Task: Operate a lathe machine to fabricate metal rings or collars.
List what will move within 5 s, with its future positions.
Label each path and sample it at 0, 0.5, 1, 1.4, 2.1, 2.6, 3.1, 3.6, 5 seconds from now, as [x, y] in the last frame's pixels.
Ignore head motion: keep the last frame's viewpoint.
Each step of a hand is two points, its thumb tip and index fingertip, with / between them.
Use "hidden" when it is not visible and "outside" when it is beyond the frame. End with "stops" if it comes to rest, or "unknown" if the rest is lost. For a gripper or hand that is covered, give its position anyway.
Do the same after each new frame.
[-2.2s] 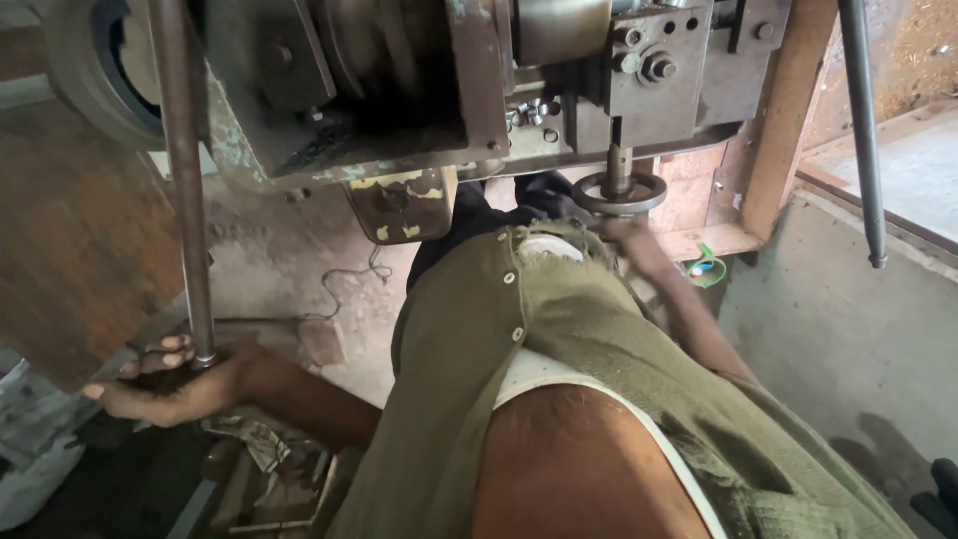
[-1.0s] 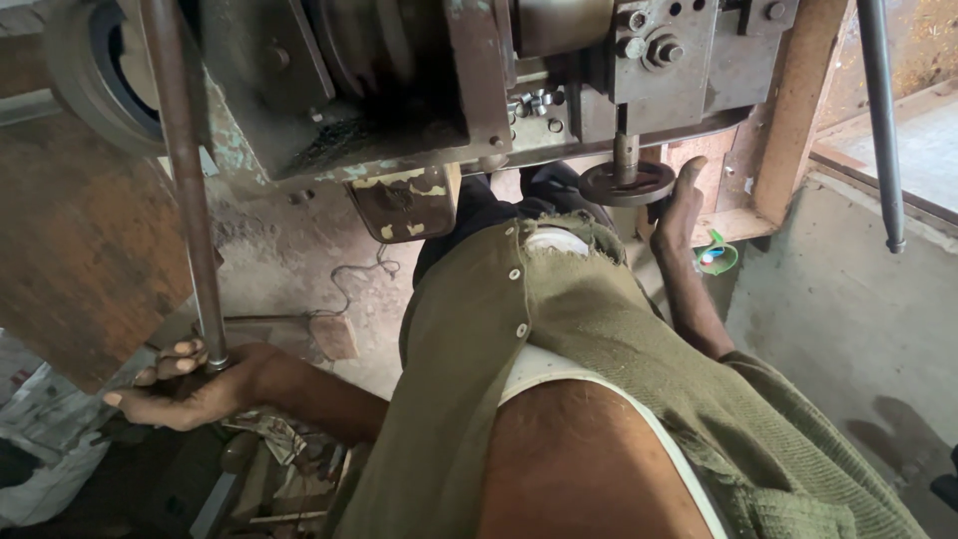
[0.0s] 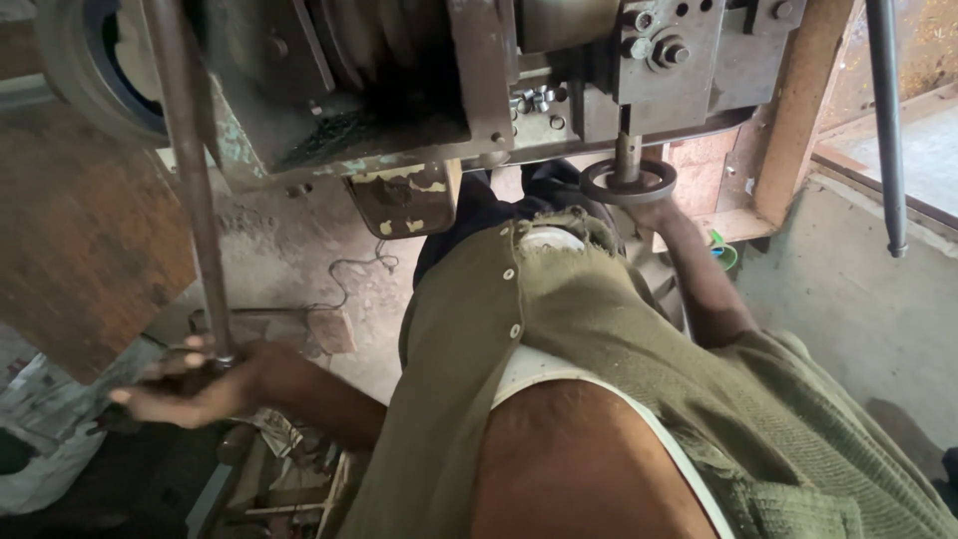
long brown steel lever: [192, 165] [188, 164] [186, 168] [183, 168] [194, 176] [191, 171] [185, 162] [169, 158] [174, 165]
left hand: [191, 342]/[132, 385] [162, 358]/[100, 397] [169, 356]/[106, 401] [168, 355]/[103, 400] [178, 347]/[114, 401] [163, 357]/[102, 402] [153, 363]/[97, 399] [153, 352]/[88, 397] [157, 350]/[93, 397]
right hand: [610, 193]/[598, 188] [589, 203]/[596, 184] [705, 173]/[647, 189] [714, 168]/[649, 182] [601, 211]/[593, 198] [605, 215]/[604, 212] [652, 181]/[619, 191] [707, 166]/[644, 184] [597, 199]/[588, 186]

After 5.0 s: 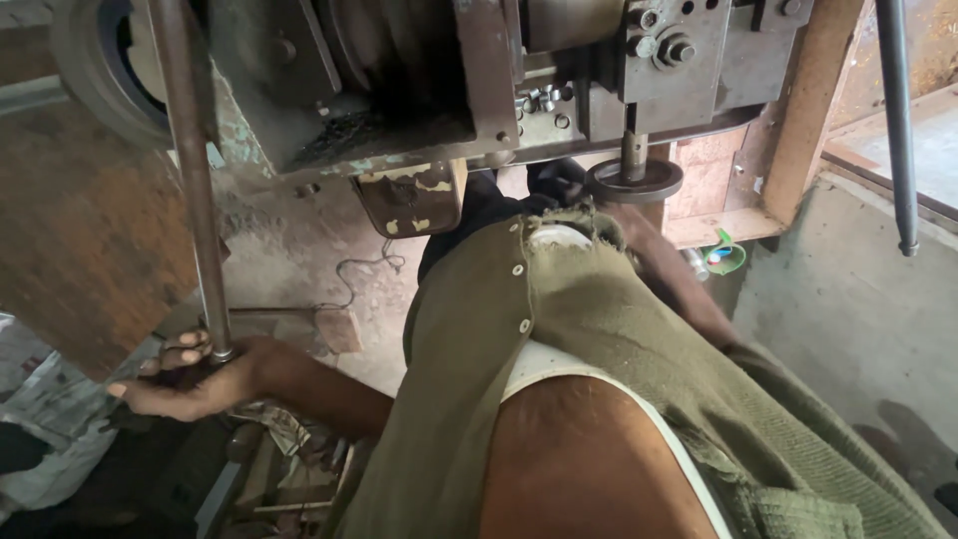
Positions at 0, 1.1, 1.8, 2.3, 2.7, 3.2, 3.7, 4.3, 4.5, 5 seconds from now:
long brown steel lever: [193, 163] [198, 166] [193, 166] [198, 163] [196, 163] [200, 165] [208, 162] [194, 161] [214, 163] [202, 161]
left hand: [177, 346]/[116, 391] [182, 350]/[124, 390] [185, 348]/[115, 394] [180, 352]/[122, 380] [170, 357]/[108, 394] [183, 348]/[126, 395] [195, 348]/[133, 393] [195, 350]/[122, 398] [226, 343]/[160, 403] [195, 339]/[129, 394]
right hand: [608, 196]/[600, 183] [722, 165]/[659, 179] [652, 197]/[642, 195] [610, 195]/[597, 186] [623, 199]/[621, 181] [715, 168]/[656, 173] [677, 183]/[652, 190] [590, 200]/[592, 191] [630, 193]/[624, 179] [650, 193]/[640, 174]

